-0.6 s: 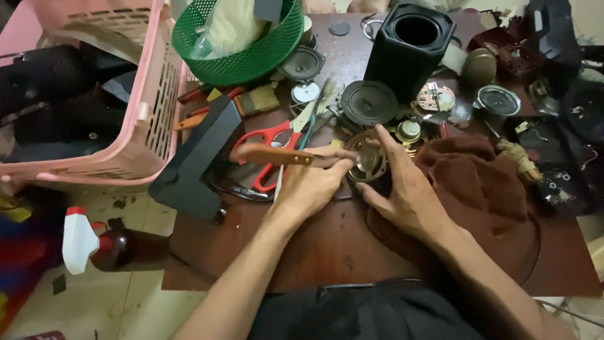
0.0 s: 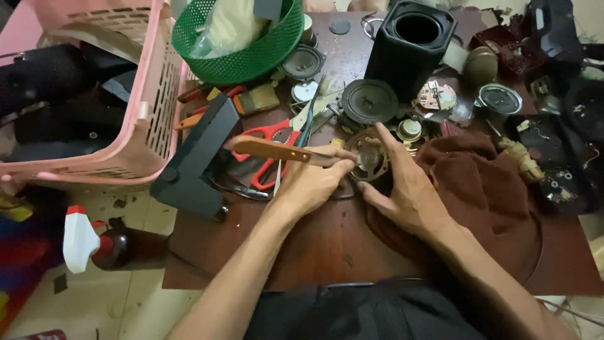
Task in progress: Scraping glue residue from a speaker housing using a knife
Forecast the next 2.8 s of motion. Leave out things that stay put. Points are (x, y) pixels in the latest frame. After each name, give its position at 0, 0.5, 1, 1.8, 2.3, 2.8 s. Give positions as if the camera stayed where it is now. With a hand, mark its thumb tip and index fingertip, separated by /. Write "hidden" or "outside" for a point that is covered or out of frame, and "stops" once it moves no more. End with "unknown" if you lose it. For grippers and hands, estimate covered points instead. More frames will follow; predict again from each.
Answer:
wooden-handled knife: (293, 154) (289, 171) (312, 172) (296, 169) (304, 149) (298, 142)
round metal speaker housing without a cone: (367, 156) (374, 156) (373, 157) (378, 166) stops
left hand: (348, 165)/(355, 160) (353, 170)/(358, 163) (356, 167)/(365, 165) (359, 169)/(367, 163) (359, 171)/(365, 169) (357, 172)/(358, 168)
right hand: (363, 187)/(377, 120) (374, 180)/(385, 126) (382, 158)/(373, 122) (385, 148)/(365, 147) (384, 148)/(370, 164) (390, 150)/(369, 138)

